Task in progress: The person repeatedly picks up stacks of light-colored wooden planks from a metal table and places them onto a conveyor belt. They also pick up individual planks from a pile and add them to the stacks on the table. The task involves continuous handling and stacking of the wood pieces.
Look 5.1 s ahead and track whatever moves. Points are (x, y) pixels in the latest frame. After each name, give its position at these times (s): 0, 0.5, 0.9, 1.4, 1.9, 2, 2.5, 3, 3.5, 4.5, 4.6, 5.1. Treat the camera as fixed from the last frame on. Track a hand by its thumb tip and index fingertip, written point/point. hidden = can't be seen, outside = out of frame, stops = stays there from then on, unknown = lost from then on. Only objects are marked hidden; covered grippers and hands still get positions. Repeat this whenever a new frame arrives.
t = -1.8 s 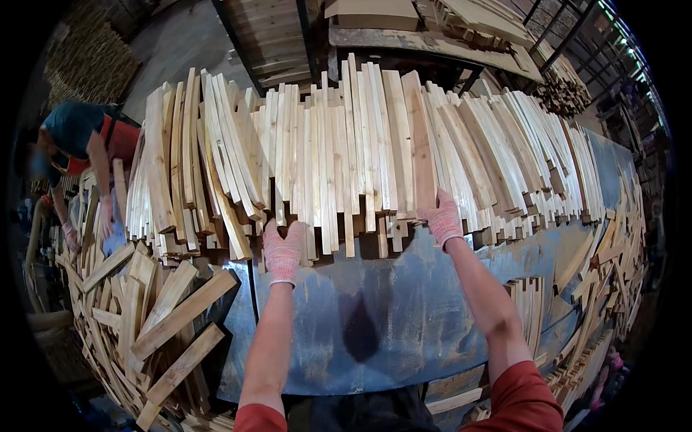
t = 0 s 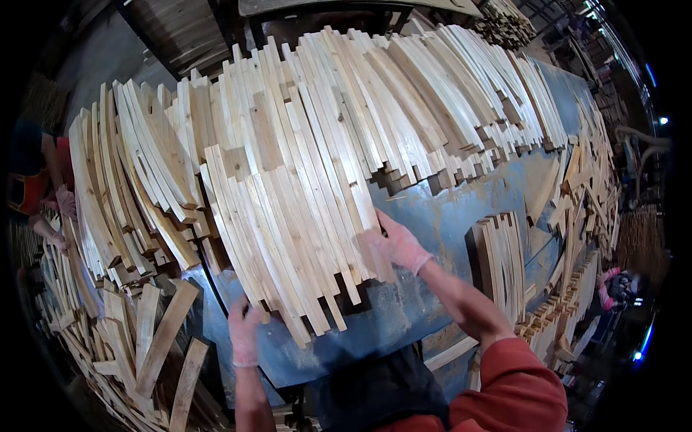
uneven bundle of pale wooden planks: (297, 238) (309, 275) (342, 330) (354, 339) (357, 345) (364, 353) (371, 352) (334, 338) (344, 345) outside outside outside
single pale wooden plank: hidden hidden (380, 293) (393, 314) (406, 320) (391, 319) (439, 300) (483, 283) hidden hidden hidden hidden
left hand: (258, 307)/(252, 293) (279, 302)/(267, 288) (306, 366)/(296, 355) (329, 356)/(302, 347) (396, 355)/(388, 340) (394, 363)/(384, 346) (437, 349)/(418, 324) (291, 359)/(262, 350) (321, 362)/(297, 343) outside outside outside
right hand: (366, 236)/(374, 211) (367, 262)/(378, 231) (386, 338)/(395, 309) (396, 340)/(392, 316) (405, 342)/(398, 328) (391, 338)/(390, 320) (442, 343)/(444, 331) (481, 316)/(490, 306) (385, 313)/(389, 314) outside outside outside

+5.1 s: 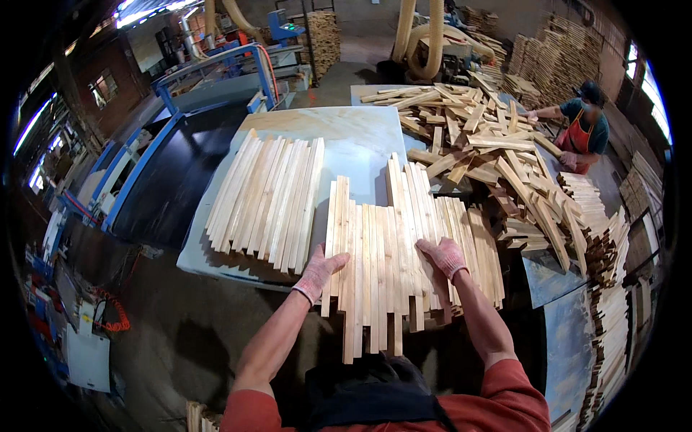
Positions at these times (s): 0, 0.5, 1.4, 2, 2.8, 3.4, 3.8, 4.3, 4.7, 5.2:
uneven bundle of pale wooden planks: (384, 257) (373, 207) (248, 199) (177, 196) hidden hidden hidden hidden hidden hidden
row of pale wooden planks: (267, 200) (267, 200) (190, 197) (141, 192) hidden hidden hidden hidden hidden hidden
left hand: (349, 256)/(338, 246) (347, 190)/(328, 175) (176, 195)/(166, 192) (136, 196)/(128, 195) (212, 189)/(222, 177) (323, 355)/(335, 355) (384, 416)/(393, 407) outside outside outside
right hand: (421, 243)/(440, 249) (406, 195)/(421, 209) (286, 191)/(299, 195) (185, 194)/(197, 192) (200, 248)/(206, 251) (294, 425)/(294, 425) outside outside unknown

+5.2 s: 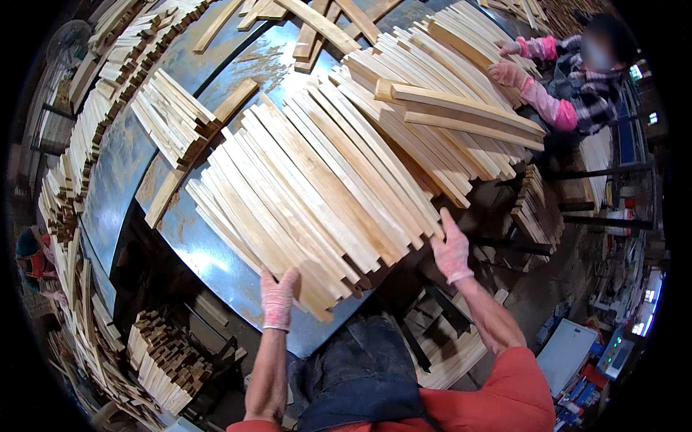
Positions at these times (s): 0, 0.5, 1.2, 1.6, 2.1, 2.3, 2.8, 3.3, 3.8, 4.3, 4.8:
bundle of pale and tan wooden planks: (324, 194) (298, 197) (299, 203) (300, 235) (236, 300) (198, 352) outside outside outside stops
left hand: (294, 267)/(279, 259) (263, 244)/(238, 240) (266, 244)/(260, 239) (269, 282)/(268, 275) (230, 372)/(225, 353) (220, 418)/(211, 405) outside outside outside stops
right hand: (435, 237)/(444, 210) (367, 177)/(378, 152) (355, 155)/(374, 161) (358, 183)/(381, 184) (267, 223)/(297, 224) (185, 297)/(211, 294) outside/(199, 430) outside outside outside outside

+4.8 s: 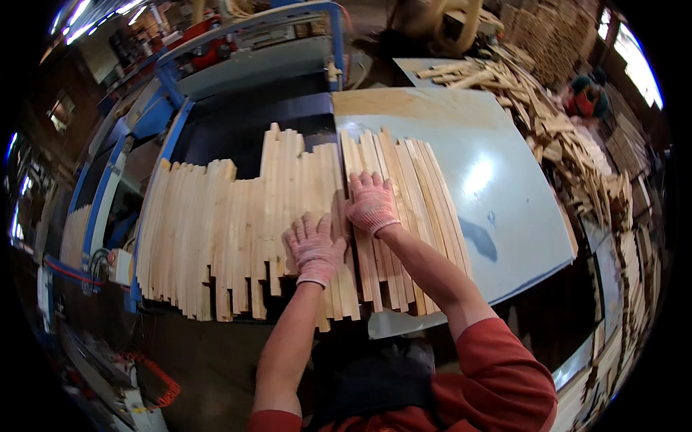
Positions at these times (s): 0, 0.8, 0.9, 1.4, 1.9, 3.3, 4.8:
bundle of pale and tan wooden planks: (387, 227) (424, 217) (424, 217) (419, 213) (421, 224) (461, 258) hidden
single narrow wooden plank: (348, 216) (351, 229) (354, 223) (386, 219) (383, 220) hidden hidden
left hand: (343, 240)/(324, 214) (347, 238)/(326, 214) (341, 241)/(319, 215) (142, 265)/(119, 261) (129, 278)/(113, 272) (486, 375)/(486, 372) (604, 299)/(600, 299)
right hand: (349, 196)/(357, 176) (346, 215)/(351, 195) (348, 210)/(353, 190) (389, 219)/(387, 188) (381, 225)/(383, 197) (476, 376)/(476, 367) (589, 329)/(585, 332)

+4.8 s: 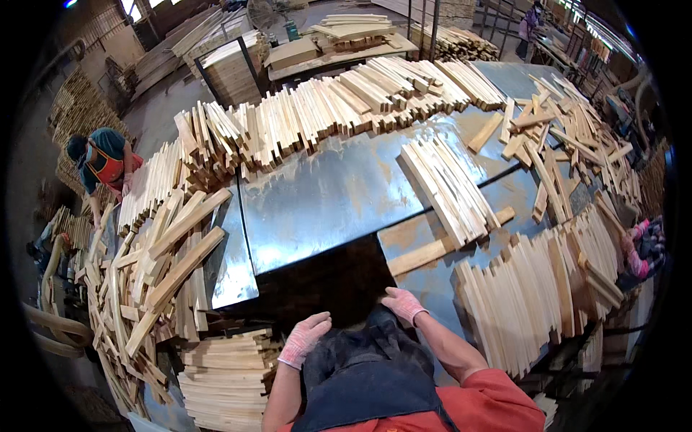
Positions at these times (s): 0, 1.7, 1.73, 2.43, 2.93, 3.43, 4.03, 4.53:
wide bundle of knotty wooden planks: (297, 117) (292, 120) (292, 120) (310, 148) (310, 165) (310, 174) (318, 203) (261, 228)
left hand: (328, 323)/(329, 315) (282, 163)/(259, 173) (281, 163)/(259, 172) (291, 224)/(268, 229) (259, 225)/(249, 226) (268, 207)/(264, 210) (271, 240)/(273, 240) (227, 295)/(214, 280)
right hand: (383, 302)/(387, 290) (346, 132)/(356, 119) (345, 132)/(355, 118) (369, 182)/(378, 167) (372, 168)/(377, 161) (370, 167)/(375, 165) (386, 201)/(385, 204) (352, 188)/(364, 187)

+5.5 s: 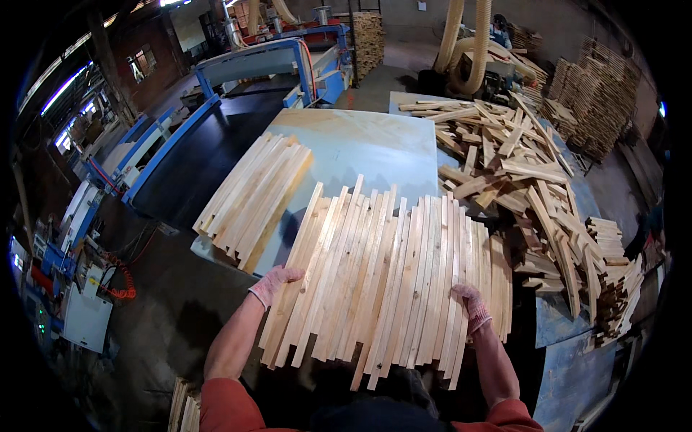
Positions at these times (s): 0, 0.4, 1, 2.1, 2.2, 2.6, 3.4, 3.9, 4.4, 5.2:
bundle of pale and tan wooden planks: (254, 198) (254, 198) (245, 191) (160, 162) (162, 161) (161, 157) (173, 125) (173, 125) (173, 125) hidden
wide bundle of knotty wooden planks: (373, 275) (373, 237) (337, 215) (195, 168) (198, 168) (199, 169) (214, 121) (214, 121) (214, 121) hidden
left hand: (302, 273)/(307, 272) (318, 211)/(305, 207) (231, 186)/(220, 179) (160, 174)/(153, 171) (162, 174)/(155, 171) (152, 167)/(146, 164) (131, 186)/(124, 182) (157, 182)/(164, 179) (181, 268)/(194, 275) (294, 373)/(307, 375)
right hand: (457, 288)/(451, 289) (457, 240)/(452, 240) (434, 235)/(432, 235) (230, 174)/(232, 176) (228, 174)/(233, 178) (237, 167)/(242, 182) (242, 173)/(257, 164) (227, 186)/(241, 180) (205, 271)/(213, 259) (295, 395)/(295, 394)

